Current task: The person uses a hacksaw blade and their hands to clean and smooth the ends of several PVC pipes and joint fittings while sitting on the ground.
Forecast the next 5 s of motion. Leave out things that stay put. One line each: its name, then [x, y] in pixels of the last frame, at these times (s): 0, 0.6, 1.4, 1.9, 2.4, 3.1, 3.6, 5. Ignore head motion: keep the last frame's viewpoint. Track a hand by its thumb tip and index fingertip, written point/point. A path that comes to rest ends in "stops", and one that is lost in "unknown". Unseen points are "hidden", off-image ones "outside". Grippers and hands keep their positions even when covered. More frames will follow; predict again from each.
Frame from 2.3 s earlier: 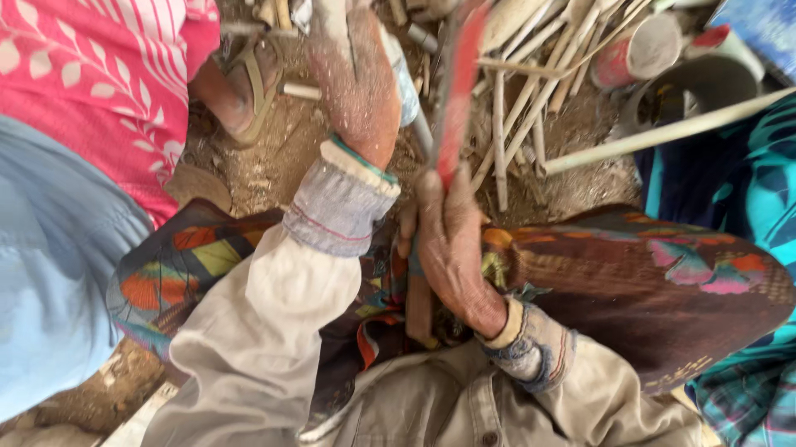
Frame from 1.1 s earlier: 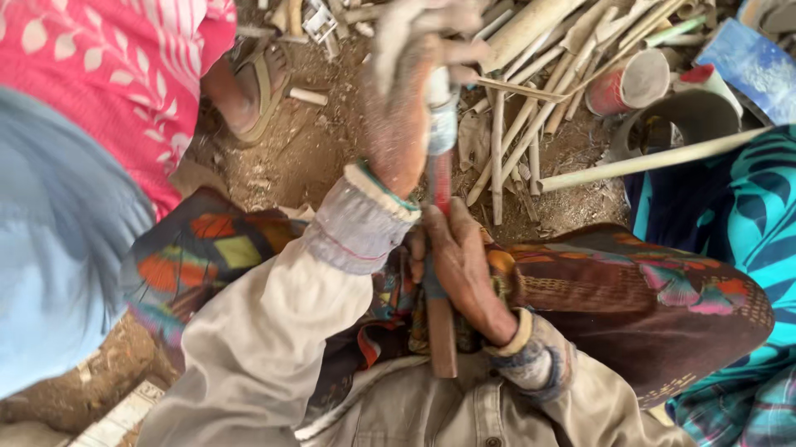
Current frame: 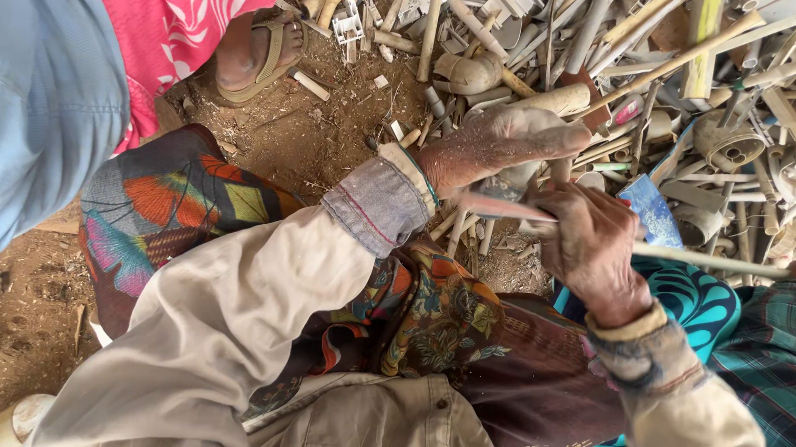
red hacksaw blade with handle: [529, 214] [520, 198] [482, 204] [544, 154] [651, 160] [474, 221] [420, 214] [442, 185]
grey PVC pipe with elbow joints: [510, 180] [491, 183] [496, 175] [449, 134] [461, 150] [436, 134] [444, 146] [433, 143]
left hand: [543, 202]/[587, 115] [565, 157]/[583, 112] [544, 109]/[563, 93] [482, 62]/[492, 48] [491, 70]/[497, 71] [441, 66]/[450, 48] [433, 70]/[448, 50] [416, 86]/[426, 62]
right hand: [533, 205]/[548, 198] [496, 212]/[535, 183] [480, 202]/[504, 199] [521, 175]/[509, 177] [617, 183]/[583, 193] [463, 239]/[439, 241] [418, 220]/[396, 227] [434, 209]/[400, 230]

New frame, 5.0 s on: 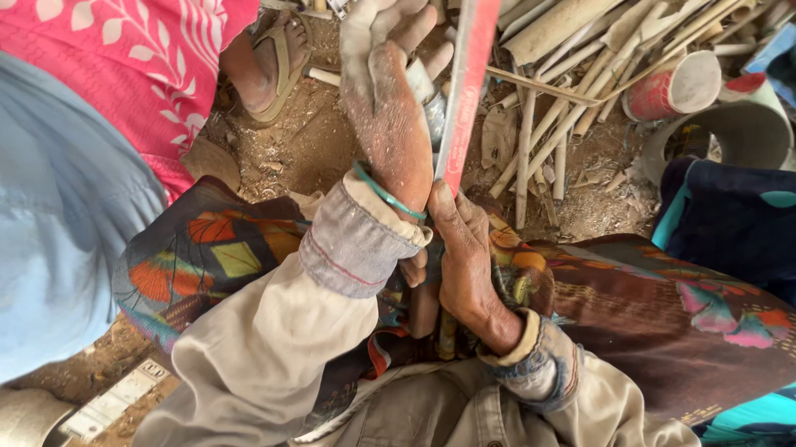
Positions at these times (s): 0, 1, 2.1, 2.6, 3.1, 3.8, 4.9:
red hacksaw blade with handle: [451, 159] [529, 149] [505, 140] [452, 89] [441, 117] [420, 110] [433, 93]
grey PVC pipe with elbow joints: [432, 109] [497, 106] [436, 75] [464, 58] [476, 57] [490, 45] [497, 57]
left hand: [386, 48]/[393, 10] [421, 14]/[447, 52] [415, 12]/[392, 6] outside [400, 11]/outside outside outside
right hand: [446, 192]/[416, 223] [515, 170]/[491, 172] [499, 161]/[469, 173] [463, 109]/[437, 136] [446, 132]/[427, 169] [434, 129]/[406, 154] [398, 128]/[389, 132]

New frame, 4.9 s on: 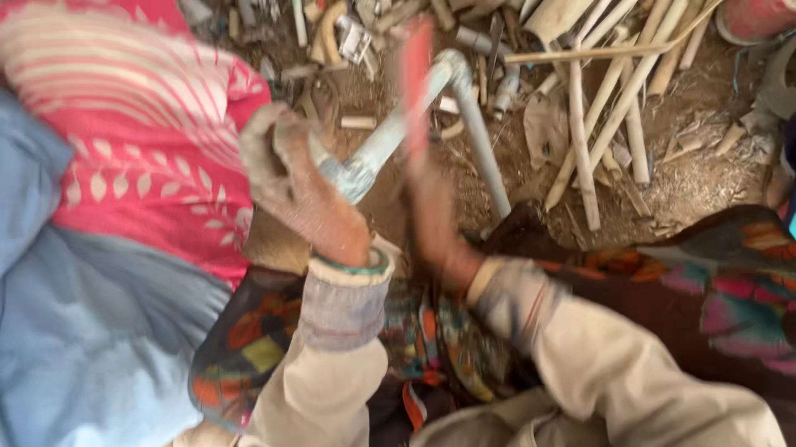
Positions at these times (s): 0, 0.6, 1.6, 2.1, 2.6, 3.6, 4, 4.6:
red hacksaw blade with handle: [417, 137] [430, 117] [390, 184] [452, 134] [388, 180] [393, 151] [536, 76] [511, 60]
grey PVC pipe with elbow joints: [392, 128] [397, 120] [391, 127] [379, 143] [375, 119] [401, 109] [364, 125] [332, 135]
left hand: [278, 120]/[288, 116] [276, 127]/[283, 120] [285, 138]/[286, 126] [291, 143]/[288, 129] [265, 133]/[266, 122] [275, 120]/[289, 116] [317, 121]/[298, 115] [355, 113]/[325, 130]
right hand: [396, 181]/[392, 186] [419, 147]/[402, 167] [419, 177]/[427, 205] [432, 144]/[432, 156] [395, 188]/[388, 198] [410, 165]/[405, 134] [574, 104]/[589, 104] [537, 66]/[561, 58]

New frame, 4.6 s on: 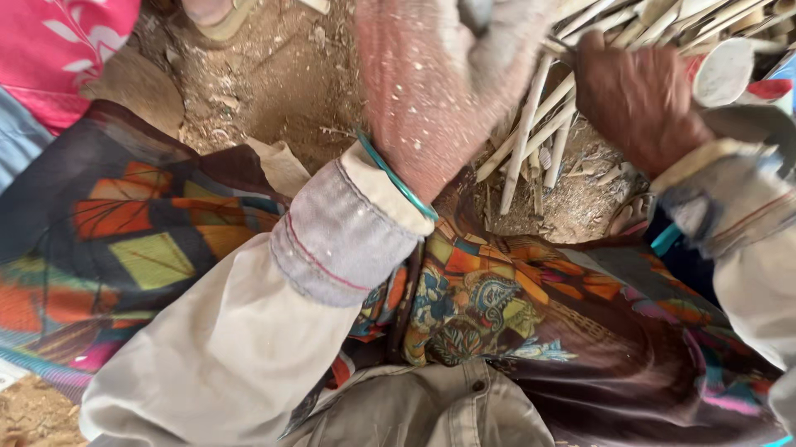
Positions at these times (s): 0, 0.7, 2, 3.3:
red hacksaw blade with handle: [560, 47] hidden hidden [591, 64]
grey PVC pipe with elbow joints: [475, 12] [506, 71] hidden [586, 56]
left hand: [537, 3]/outside [559, 63]/outside unknown
right hand: [582, 68]/[601, 73] [538, 97]/[536, 67] [555, 136]/[561, 114] [573, 103]/[581, 102]

